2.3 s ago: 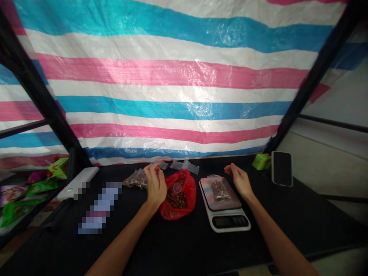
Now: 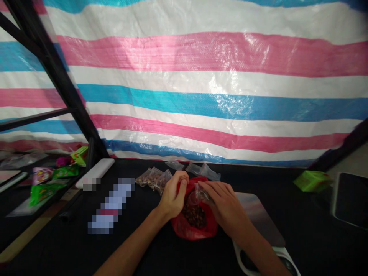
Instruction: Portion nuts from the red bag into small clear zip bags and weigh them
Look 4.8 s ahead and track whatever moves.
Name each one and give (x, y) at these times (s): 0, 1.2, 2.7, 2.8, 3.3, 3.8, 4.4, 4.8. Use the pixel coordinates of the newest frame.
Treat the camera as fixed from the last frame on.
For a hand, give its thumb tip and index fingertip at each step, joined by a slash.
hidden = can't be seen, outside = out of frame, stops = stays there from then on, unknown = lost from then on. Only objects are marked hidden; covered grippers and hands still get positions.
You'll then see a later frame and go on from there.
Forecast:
small clear zip bag of nuts: (203, 194) (207, 192) (255, 214) (255, 214) (251, 207) (199, 185) (197, 191) (196, 190)
left hand: (184, 180)/(189, 181) (188, 196)/(193, 199) (190, 193)/(193, 198) (191, 193)/(193, 198) (189, 192)/(193, 198) (195, 189)/(198, 180) (194, 185)/(198, 186) (193, 183)/(195, 187)
right hand: (207, 197)/(196, 185) (207, 194)/(201, 183) (279, 194)/(264, 192) (278, 194)/(263, 193) (247, 210)/(243, 189) (204, 179)/(206, 176) (205, 187)/(202, 176) (206, 186)/(208, 172)

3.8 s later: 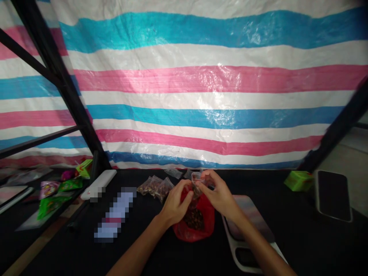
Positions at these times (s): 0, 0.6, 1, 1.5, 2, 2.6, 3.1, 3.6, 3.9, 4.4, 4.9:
small clear zip bag of nuts: (195, 189) (195, 194) (193, 194) (195, 197) (198, 200) (199, 202) (200, 202) (163, 180) hidden hidden hidden
small clear zip bag: (204, 176) (204, 176) (204, 176) (204, 176) (204, 176) (204, 176) (204, 176) (204, 176) (204, 176) (204, 176) (210, 183)
left hand: (192, 193)/(195, 184) (190, 188)/(195, 190) (190, 187)/(192, 191) (193, 191)/(196, 194) (195, 191)/(198, 195) (195, 190)/(199, 194) (197, 190)/(199, 195) (157, 169)/(160, 171) (168, 180)/(167, 174) (170, 178)/(172, 175) (180, 185)/(185, 185)
right hand: (199, 182)/(201, 180) (200, 190)/(198, 180) (201, 188)/(203, 176) (201, 188)/(203, 175) (199, 191)/(202, 180) (199, 191)/(201, 179) (199, 191)/(200, 181) (207, 185)/(204, 183) (206, 183)/(203, 185) (206, 170)/(202, 172) (214, 177)/(210, 180)

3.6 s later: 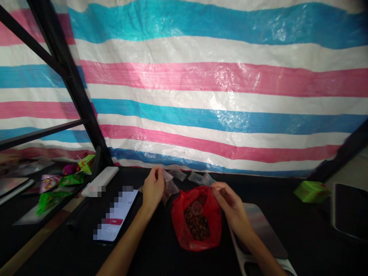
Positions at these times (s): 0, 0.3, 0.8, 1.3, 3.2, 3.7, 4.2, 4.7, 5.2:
small clear zip bag: (209, 180) (209, 180) (209, 180) (218, 189) (180, 186) (185, 190) (184, 189) (184, 188) (192, 195)
red plastic bag of nuts: (197, 219) (197, 219) (197, 219) (197, 219) (205, 205) (203, 209) stops
small clear scoop cup: (197, 208) (197, 208) (197, 208) (197, 208) hidden (209, 207) (204, 208) (202, 204) (200, 193)
left hand: (162, 169)/(164, 171) (172, 182)/(171, 176) (174, 180)/(176, 177) (186, 189)/(191, 189) (188, 194)/(186, 186) (188, 199)/(189, 193) unknown
right hand: (215, 191)/(212, 189) (215, 189)/(211, 190) (212, 174)/(208, 175) (220, 182)/(216, 184) (217, 208)/(204, 199) (208, 214)/(203, 204) (205, 214)/(199, 205) (203, 211)/(197, 201) (203, 199)/(198, 188)

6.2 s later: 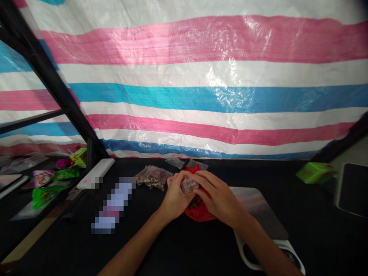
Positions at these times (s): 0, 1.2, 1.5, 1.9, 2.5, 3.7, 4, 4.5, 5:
small clear zip bag: (185, 186) (180, 187) (176, 195) (176, 177) (189, 191) (177, 202) (177, 198) (176, 197) (179, 191)
small clear scoop cup: (191, 185) (200, 191) (200, 193) (201, 190) (194, 189) (199, 196) (197, 192) (196, 190) (199, 186)
left hand: (194, 190)/(194, 179) (190, 184)/(191, 184) (191, 180)/(192, 182) (183, 173)/(179, 167) (198, 192)/(194, 169) (189, 193)/(186, 179) (186, 186)/(181, 173) (187, 183)/(184, 174) (185, 173)/(182, 171)
right hand: (198, 189)/(188, 178) (200, 194)/(197, 186) (202, 196)/(195, 189) (200, 194)/(195, 187) (200, 190)/(185, 183) (208, 199)/(198, 196) (201, 198)/(194, 193) (198, 195)/(193, 188) (199, 192)/(196, 184)

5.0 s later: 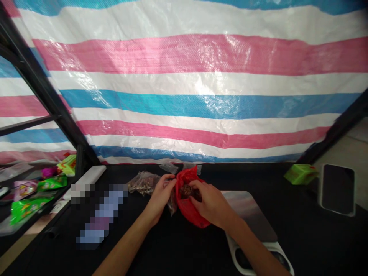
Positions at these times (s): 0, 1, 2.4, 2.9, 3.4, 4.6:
small clear zip bag: (172, 198) (181, 197) (172, 202) (172, 199) (172, 193) (181, 195)
red plastic bag of nuts: (191, 199) (194, 208) (192, 208) (191, 208) (189, 211) (193, 215)
small clear scoop cup: (192, 192) (187, 195) (192, 194) (192, 197) (190, 202) (185, 193)
left hand: (178, 178)/(175, 176) (188, 199)/(188, 186) (184, 191)/(182, 181) (182, 186)/(179, 180) (180, 185)/(177, 179) (186, 199)/(186, 177)
right hand: (192, 198)/(189, 189) (187, 200)/(183, 193) (197, 198)/(191, 188) (198, 200)/(189, 195) (195, 208)/(186, 203) (190, 198)/(180, 186)

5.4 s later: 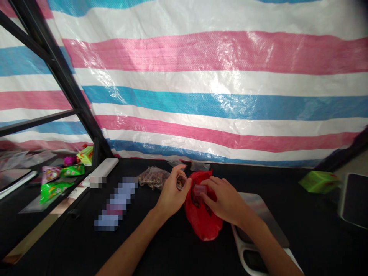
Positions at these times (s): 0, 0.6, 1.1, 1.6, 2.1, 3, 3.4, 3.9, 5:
small clear zip bag: (181, 182) (188, 189) (190, 188) (188, 191) (187, 184) (197, 186) (238, 199) (252, 220) (252, 220)
small clear scoop cup: (200, 191) (199, 199) (199, 197) (203, 193) (204, 192) (206, 201) stops
left hand: (189, 179)/(187, 167) (194, 195)/(193, 170) (187, 191)/(193, 185) (186, 193)/(188, 190) (189, 189)/(193, 184) (205, 196)/(204, 183) (195, 191)/(197, 174) (186, 181)/(189, 169) (180, 177)/(185, 178)
right hand: (203, 191)/(200, 183) (194, 201)/(192, 199) (204, 187)/(200, 183) (206, 195)/(198, 187) (203, 189)/(195, 180) (208, 183)/(207, 182) (233, 182)/(234, 181) (258, 176)/(251, 175) (267, 209)/(268, 198)

